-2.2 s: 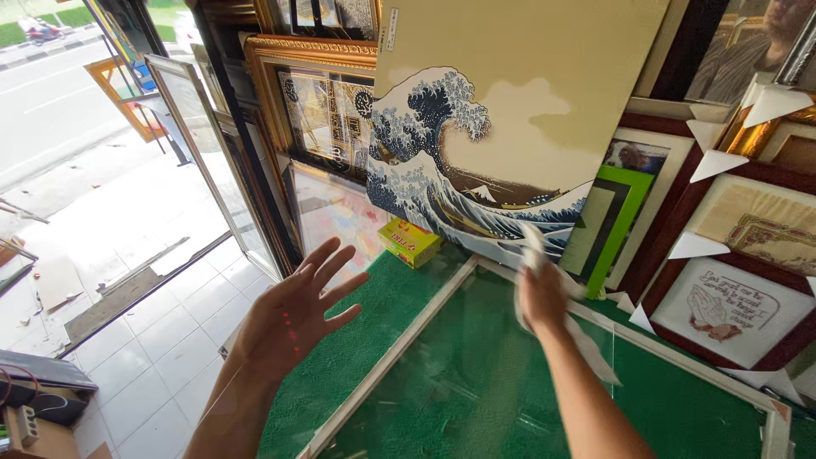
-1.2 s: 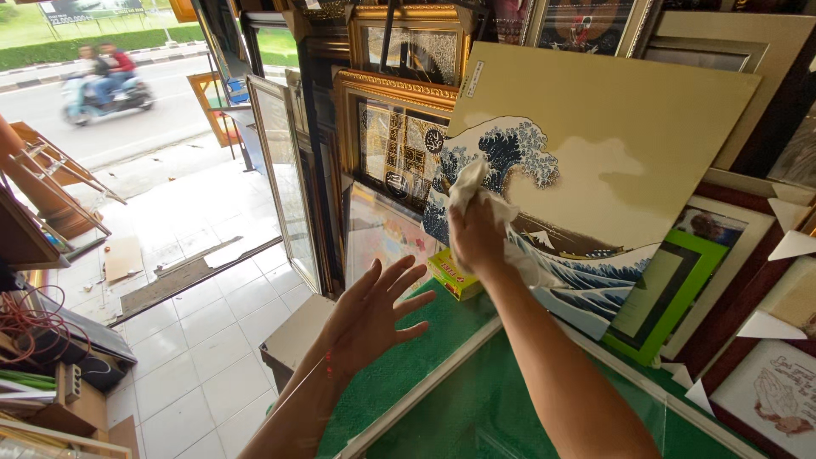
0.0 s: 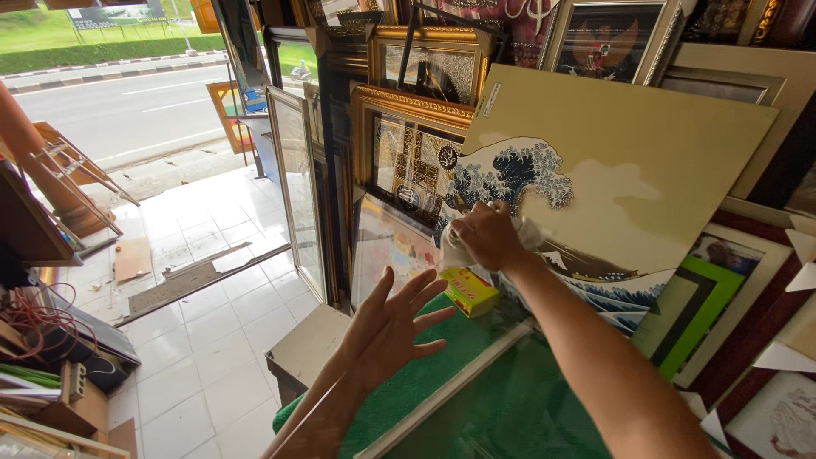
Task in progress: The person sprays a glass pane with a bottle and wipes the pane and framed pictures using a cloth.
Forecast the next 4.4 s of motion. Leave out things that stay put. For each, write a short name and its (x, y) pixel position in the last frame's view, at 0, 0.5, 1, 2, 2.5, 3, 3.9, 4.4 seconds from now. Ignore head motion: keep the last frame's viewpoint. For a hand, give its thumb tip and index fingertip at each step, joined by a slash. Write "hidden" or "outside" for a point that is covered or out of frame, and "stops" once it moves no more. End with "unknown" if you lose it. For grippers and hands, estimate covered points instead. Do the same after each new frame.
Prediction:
clear glass pane: (478, 382) (481, 378) (480, 367) (487, 410) outside outside outside outside
white cloth: (482, 236) (482, 232) (497, 203) (617, 412) outside (389, 456) outside outside
left hand: (389, 271)/(438, 273) (391, 269)/(441, 271) (395, 272)/(441, 273) (385, 283)/(429, 280) (416, 279)/(445, 275) (500, 308)/(504, 265) (423, 284)/(445, 278) (405, 295)/(423, 289)
right hand: (456, 220)/(464, 240) (438, 251)/(454, 256) (518, 167)/(508, 189) (600, 383)/(611, 396) outside outside/(409, 419) outside outside

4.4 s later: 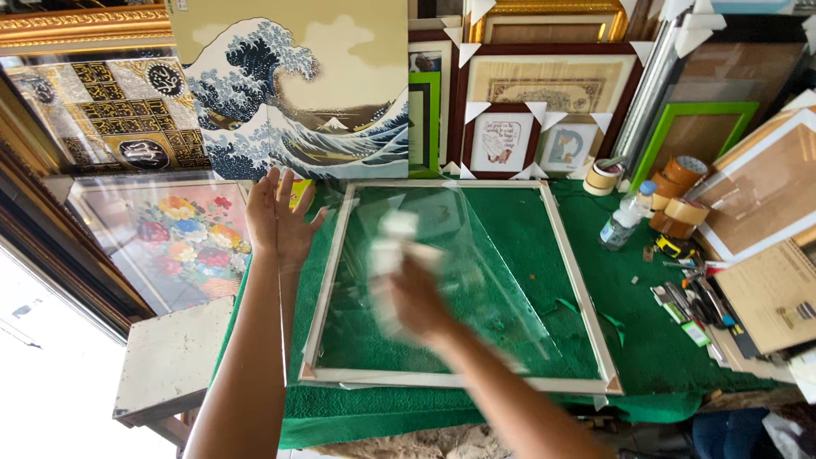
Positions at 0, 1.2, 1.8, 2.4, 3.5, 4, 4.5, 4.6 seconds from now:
clear glass pane: (395, 280) (396, 270) (396, 278) (390, 285) (381, 280) (387, 276) (403, 176) (409, 164)
white cloth: (398, 261) (470, 246) (361, 267) (301, 287) (509, 331) (419, 268) (375, 56) (383, 7)
left hand: (268, 181)/(277, 171) (256, 182)/(279, 171) (251, 185)/(277, 171) (253, 192)/(270, 178) (267, 194)/(273, 187) (298, 218)/(283, 178) (312, 196)/(305, 137) (310, 195)/(311, 134)
right hand: (396, 277)/(396, 269) (453, 255)/(452, 247) (357, 289)/(351, 252) (317, 319)/(329, 278) (480, 328)/(484, 314) (402, 278)/(407, 251) (352, 85)/(360, 47) (358, 34)/outside

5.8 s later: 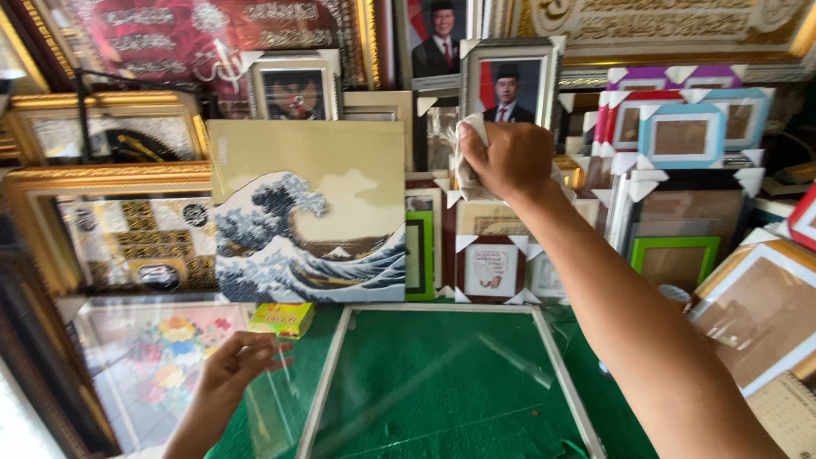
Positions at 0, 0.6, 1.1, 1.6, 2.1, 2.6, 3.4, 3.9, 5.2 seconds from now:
clear glass pane: (389, 319) (407, 302) (444, 293) (455, 284) (460, 284) (463, 259) (410, 225) (389, 234) (359, 282)
white cloth: (469, 147) (435, 206) (438, 201) (552, 189) (596, 211) (579, 120) (379, 87) (371, 130) (527, 228)
left hand: (271, 359)/(274, 348) (228, 363)/(236, 367) (415, 183)/(384, 196) (403, 185)/(375, 224) (404, 188)/(373, 227) (386, 166)/(356, 210) (268, 96)/(293, 139) (226, 119)/(250, 182) (131, 185)/(187, 229)
right hand: (466, 133)/(479, 154) (428, 190)/(443, 197) (425, 191)/(445, 201) (547, 173)/(558, 186) (623, 168)/(608, 177) (618, 71)/(592, 100) (371, 26)/(380, 69) (360, 93)/(380, 115) (576, 182)/(544, 202)

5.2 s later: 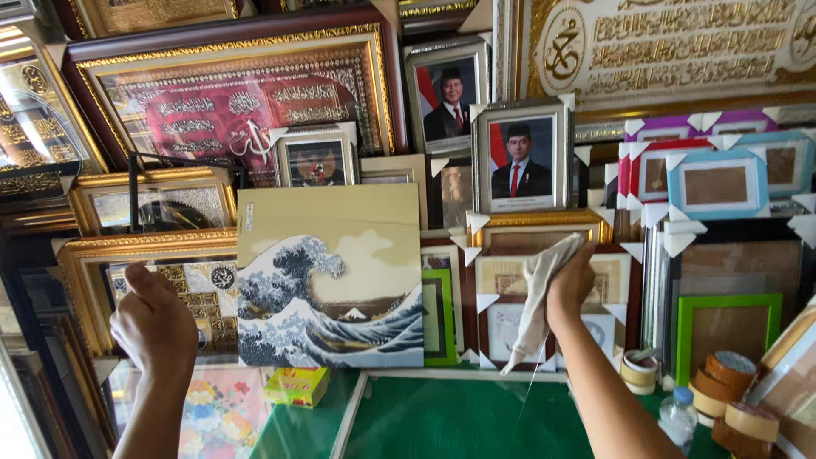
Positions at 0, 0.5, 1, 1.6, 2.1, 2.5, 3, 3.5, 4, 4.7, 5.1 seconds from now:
clear glass pane: (351, 357) (405, 293) (377, 282) (370, 295) (324, 344) (303, 368) (323, 358) (401, 299) (376, 300) (351, 318) (320, 332)
white cloth: (539, 291) (554, 140) (480, 121) (341, 143) (447, 243) (513, 269) (519, 244) (518, 124) (419, 123) (381, 185) (470, 246)
left hand: (128, 267)/(184, 304) (200, 355)/(251, 353) (198, 386)/(222, 376) (267, 146)/(271, 206) (123, 202)/(147, 258) (50, 236)/(117, 280) (31, 274)/(104, 303) (206, 393)/(263, 381) (160, 322)/(144, 291) (238, 134)/(250, 186) (151, 177)/(178, 230)
right hand: (589, 241)/(555, 262) (597, 71)/(565, 114) (505, 61)/(484, 102) (342, 103)/(365, 132) (456, 220)/(458, 221) (533, 239)/(519, 260) (573, 192)/(543, 206) (553, 55)/(526, 94) (438, 68)/(436, 92) (377, 147)/(396, 169) (477, 220)/(482, 233)

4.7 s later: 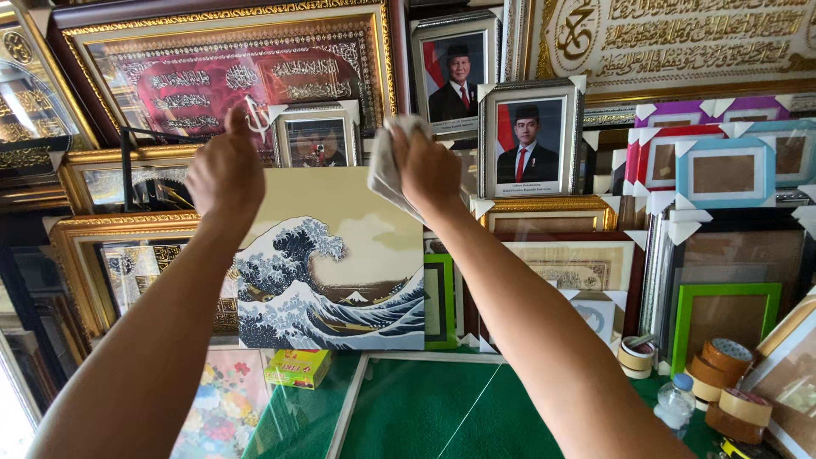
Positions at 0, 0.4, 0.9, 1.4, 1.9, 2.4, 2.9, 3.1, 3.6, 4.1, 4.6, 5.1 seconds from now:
clear glass pane: (357, 300) (325, 313) (309, 330) (340, 328) (397, 280) (374, 271) (346, 290) (317, 315) (311, 333) (302, 349) (316, 345) (377, 323)
white cloth: (389, 166) (475, 230) (526, 297) (531, 208) (511, 119) (385, 101) (395, 176) (433, 216) (446, 224) (492, 246) (518, 305) (577, 166)
left hand: (242, 108)/(253, 164) (151, 152)/(179, 208) (56, 195)/(116, 237) (101, 244)/(125, 263) (195, 349)/(245, 341) (216, 132)/(214, 122) (212, 132)/(227, 183) (142, 154)/(176, 206) (115, 170)/(155, 214) (71, 189)/(122, 216) (93, 172)/(152, 207) (126, 268)/(180, 281)
right hand: (386, 126)/(405, 149) (484, 203)/(488, 217) (582, 260)/(550, 265) (592, 152)/(552, 175) (550, 43)/(519, 93) (387, 40)/(397, 87) (388, 139)/(402, 168) (439, 185)/(441, 199) (444, 195)/(452, 212) (497, 220)/(500, 239) (576, 271)/(539, 277) (633, 119)/(589, 143)

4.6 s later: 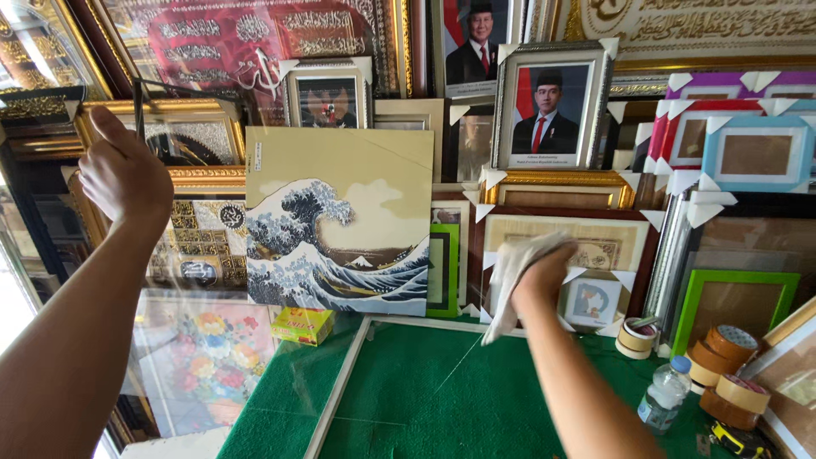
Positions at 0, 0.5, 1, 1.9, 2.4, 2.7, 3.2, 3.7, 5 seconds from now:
clear glass pane: (312, 300) (369, 281) (444, 265) (393, 265) (346, 298) (334, 314) (338, 342) (384, 447) outside
white cloth: (514, 274) (586, 133) (581, 90) (419, 104) (528, 204) (532, 291) (509, 277) (490, 366) (448, 447)
left hand: (94, 114)/(155, 155) (128, 212)/(182, 230) (252, 317)/(286, 328) (306, 104)/(297, 155) (185, 159)/(199, 211) (159, 165)/(181, 227) (132, 211)/(169, 260) (195, 424)/(221, 453) outside
right hand: (576, 243)/(538, 248) (650, 82)/(602, 109) (630, 17)/(594, 66) (413, 71)/(430, 106) (537, 180)/(537, 199) (564, 253)/(550, 268) (518, 219)/(509, 247) (462, 311)/(478, 321) (421, 412)/(421, 424)

